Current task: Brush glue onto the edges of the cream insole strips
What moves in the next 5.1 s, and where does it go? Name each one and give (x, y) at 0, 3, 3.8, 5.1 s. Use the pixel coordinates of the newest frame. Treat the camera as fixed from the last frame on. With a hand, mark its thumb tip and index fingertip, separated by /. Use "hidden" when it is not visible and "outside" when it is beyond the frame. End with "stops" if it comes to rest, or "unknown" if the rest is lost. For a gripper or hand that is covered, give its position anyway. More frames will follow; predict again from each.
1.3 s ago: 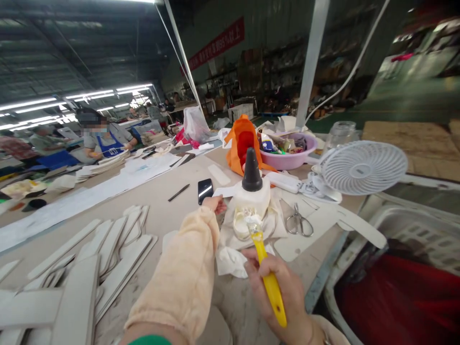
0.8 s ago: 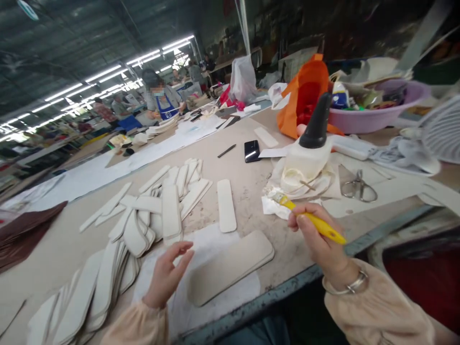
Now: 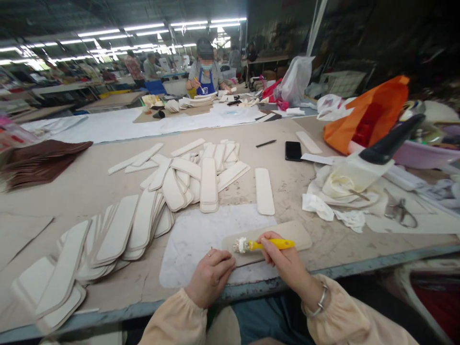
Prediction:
yellow-handled glue brush: (264, 244) (412, 204) (273, 260) (294, 268)
right hand: (263, 237)/(261, 247) (417, 199)/(403, 201) (271, 260)/(265, 258) (288, 266)/(283, 267)

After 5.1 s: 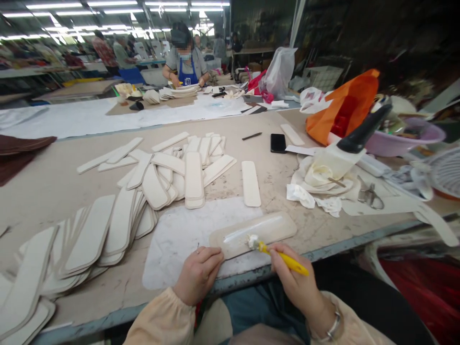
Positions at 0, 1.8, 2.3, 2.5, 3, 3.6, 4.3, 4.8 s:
yellow-handled glue brush: (279, 256) (308, 249) (295, 245) (325, 237) (273, 258) (272, 245) (318, 239) (304, 241)
right hand: (273, 255)/(268, 257) (298, 251)/(291, 245) (293, 242)/(288, 249) (316, 235)/(310, 236) (273, 258)/(265, 260) (265, 242)/(260, 247) (311, 237)/(302, 235) (301, 242)/(291, 241)

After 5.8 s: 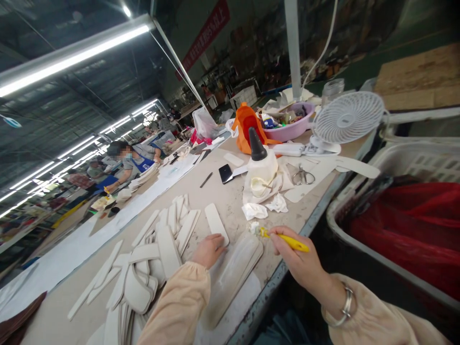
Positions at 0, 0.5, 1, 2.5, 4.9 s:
yellow-handled glue brush: (281, 239) (281, 234) (271, 236) (250, 238) (254, 236)
cream insole strip: (216, 223) (214, 225) (231, 293) (229, 278) (231, 278)
left hand: (225, 246)/(226, 242) (207, 232)/(210, 233) (202, 332)/(203, 324) (204, 312)/(208, 324) (209, 306)/(204, 298)
right hand: (274, 236)/(271, 239) (274, 235)/(267, 225) (261, 245)/(267, 237) (241, 244)/(249, 240) (250, 243)/(248, 239)

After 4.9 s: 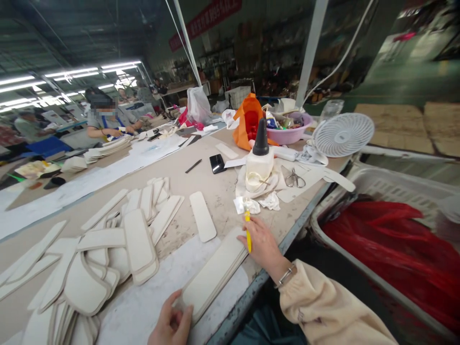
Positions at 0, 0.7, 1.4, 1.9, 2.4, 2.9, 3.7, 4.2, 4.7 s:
yellow-handled glue brush: (248, 230) (258, 235) (280, 235) (284, 230) (281, 230) (259, 234) (234, 260) (257, 238) (267, 245)
cream insole strip: (215, 273) (200, 269) (214, 273) (226, 270) (231, 276) (220, 280) (213, 288) (214, 285) (205, 277)
beige backing strip: (217, 277) (205, 275) (222, 281) (233, 278) (235, 285) (222, 281) (215, 289) (215, 288) (207, 285)
left hand: (189, 305)/(181, 295) (163, 283)/(156, 277) (170, 294)/(166, 291) (185, 297)/(177, 298) (193, 314)/(187, 301) (194, 308)/(193, 303) (197, 304)/(192, 312) (181, 313)/(181, 315) (156, 302)/(155, 283)
right hand: (242, 237)/(242, 233) (246, 249)/(254, 236) (266, 242)/(277, 237) (271, 236)/(280, 231) (266, 235)/(276, 229) (249, 239)/(255, 236) (229, 286)/(230, 269) (246, 249)/(251, 241) (253, 252)/(262, 248)

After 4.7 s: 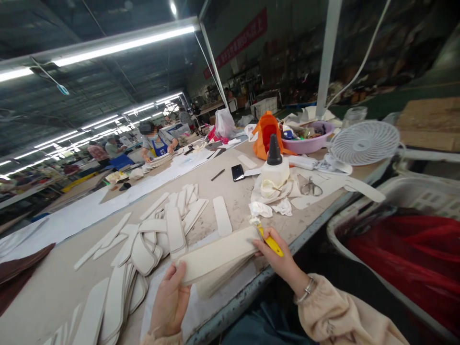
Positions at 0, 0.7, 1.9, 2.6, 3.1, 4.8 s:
yellow-handled glue brush: (269, 239) (276, 238) (280, 233) (279, 238) (278, 238) (261, 241)
cream insole strip: (218, 254) (233, 248) (236, 252) (234, 253) (227, 259) (155, 234)
beige backing strip: (218, 256) (233, 250) (236, 255) (234, 254) (227, 260) (155, 235)
left hand: (186, 262)/(186, 252) (198, 268)/(197, 260) (206, 271)/(203, 261) (223, 263)/(219, 259) (224, 265)/(217, 256) (140, 219)/(140, 220)
right hand: (256, 241)/(265, 241) (261, 238)/(273, 237) (267, 231)/(278, 234) (264, 237)/(278, 240) (264, 235)/(276, 239) (253, 240)/(258, 242)

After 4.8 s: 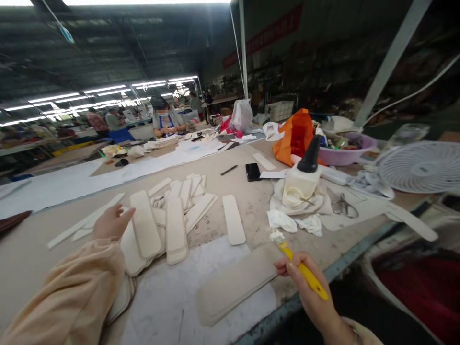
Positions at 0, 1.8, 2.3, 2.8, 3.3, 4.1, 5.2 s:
yellow-handled glue brush: (300, 267) (304, 187) (314, 191) (282, 234) (238, 294) (294, 259) (306, 257)
right hand: (289, 263)/(293, 266) (297, 185)/(302, 197) (308, 186)/(310, 202) unknown

